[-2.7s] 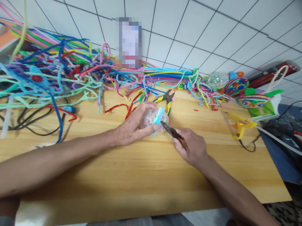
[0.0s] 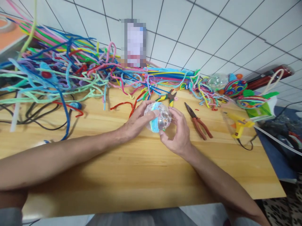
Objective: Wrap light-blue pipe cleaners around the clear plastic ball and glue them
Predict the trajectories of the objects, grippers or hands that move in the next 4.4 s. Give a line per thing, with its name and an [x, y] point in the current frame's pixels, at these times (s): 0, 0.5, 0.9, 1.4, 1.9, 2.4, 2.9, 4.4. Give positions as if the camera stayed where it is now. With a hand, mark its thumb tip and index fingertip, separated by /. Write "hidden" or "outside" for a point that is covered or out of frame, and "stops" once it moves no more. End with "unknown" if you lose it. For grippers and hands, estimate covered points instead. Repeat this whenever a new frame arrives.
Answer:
left hand: [158, 112]/[156, 105] [159, 112]/[157, 106] [157, 109]/[157, 107] [157, 111]/[157, 107] [159, 111]/[158, 108] [159, 115]/[157, 106] [159, 119]/[156, 106] [157, 106]/[164, 113]
right hand: [161, 130]/[169, 108] [160, 131]/[169, 109] [159, 131]/[170, 109] [158, 131]/[169, 111] [161, 132]/[157, 130] [160, 132]/[153, 130] [158, 132]/[153, 133] [164, 137]/[174, 118]

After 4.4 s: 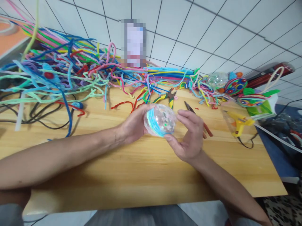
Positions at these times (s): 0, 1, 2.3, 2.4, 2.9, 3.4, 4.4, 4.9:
clear plastic ball with light-blue pipe cleaner band: [160, 121] [155, 109] [156, 109] [155, 109] [156, 113] [156, 114] stops
left hand: [157, 104]/[164, 111] [144, 95]/[159, 95] [145, 95]/[159, 94] [145, 96]/[160, 96] [147, 101]/[161, 101] [147, 101]/[162, 102] unknown
right hand: [164, 135]/[173, 116] [159, 134]/[160, 132] [182, 114]/[184, 107] [178, 118]/[180, 111] [164, 127]/[166, 120] [168, 128]/[177, 117] [167, 126]/[174, 112] [157, 129]/[168, 110]

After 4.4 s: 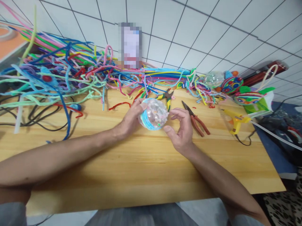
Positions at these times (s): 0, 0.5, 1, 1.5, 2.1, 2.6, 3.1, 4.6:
clear plastic ball with light-blue pipe cleaner band: [153, 115] [153, 115] [155, 117] [157, 119] stops
right hand: [164, 126]/[170, 112] [154, 129]/[164, 109] [158, 130]/[161, 109] [158, 133]/[167, 111] [159, 134]/[168, 113] stops

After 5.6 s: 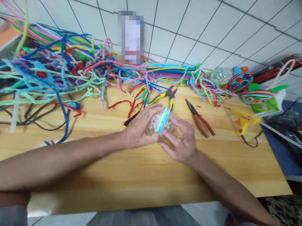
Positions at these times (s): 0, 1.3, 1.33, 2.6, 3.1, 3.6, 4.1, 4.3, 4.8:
right hand: [160, 140]/[161, 132] [162, 141]/[162, 128] [163, 142]/[162, 128] [161, 140]/[162, 127] [161, 140]/[161, 128] [163, 139]/[161, 127] [168, 142]/[163, 125] [160, 143]/[160, 129] [167, 140]/[162, 126]

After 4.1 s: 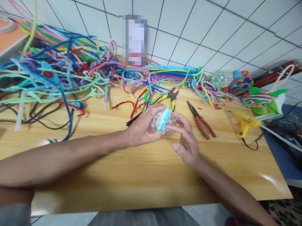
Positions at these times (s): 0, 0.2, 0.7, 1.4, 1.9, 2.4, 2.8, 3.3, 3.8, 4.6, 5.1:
black smartphone: hidden hidden hidden [235, 152] [235, 152] [235, 152] [235, 152] [235, 152] [228, 150] [234, 146] [234, 145]
right hand: [170, 143]/[165, 126] [163, 144]/[163, 130] [170, 141]/[165, 127] [170, 139]/[166, 127] [167, 137]/[163, 127] [168, 140]/[162, 129] [188, 125]/[186, 126] [212, 148]/[212, 166] [214, 154]/[246, 155] [224, 153]/[253, 152] [225, 156]/[236, 151]

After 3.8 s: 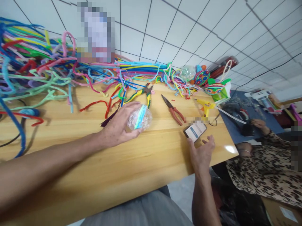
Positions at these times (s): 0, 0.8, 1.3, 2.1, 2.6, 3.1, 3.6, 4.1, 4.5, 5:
black smartphone: [195, 131] [200, 127] [200, 126] [203, 126] [203, 126] hidden hidden hidden hidden hidden
left hand: [140, 127]/[143, 106] [140, 127]/[143, 106] [141, 127]/[144, 106] [141, 127]/[144, 106] [142, 128]/[142, 105] [140, 124]/[140, 102] stops
right hand: [187, 136]/[209, 132] [195, 134]/[214, 129] [196, 137]/[203, 131] [167, 142]/[170, 134] [144, 128]/[145, 129] [146, 119]/[150, 106] [140, 120]/[144, 105] [141, 120]/[143, 106] [143, 118]/[143, 107] [140, 118]/[142, 107]

